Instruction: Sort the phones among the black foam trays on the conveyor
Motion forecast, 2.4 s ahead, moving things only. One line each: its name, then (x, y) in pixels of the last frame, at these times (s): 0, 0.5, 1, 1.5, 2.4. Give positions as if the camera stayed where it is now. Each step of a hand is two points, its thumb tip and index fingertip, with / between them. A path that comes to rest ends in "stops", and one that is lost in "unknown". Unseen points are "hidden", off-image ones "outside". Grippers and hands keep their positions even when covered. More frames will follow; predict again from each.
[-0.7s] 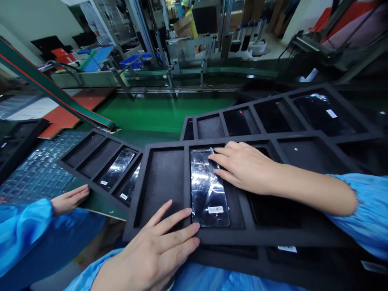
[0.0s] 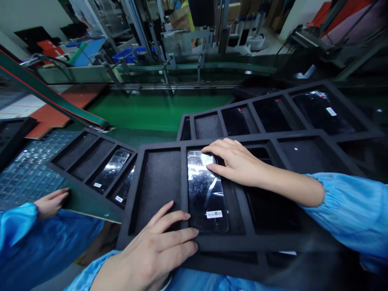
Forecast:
right hand: (209, 165)/(202, 152) (212, 158)/(203, 149) (213, 157)/(203, 149) stops

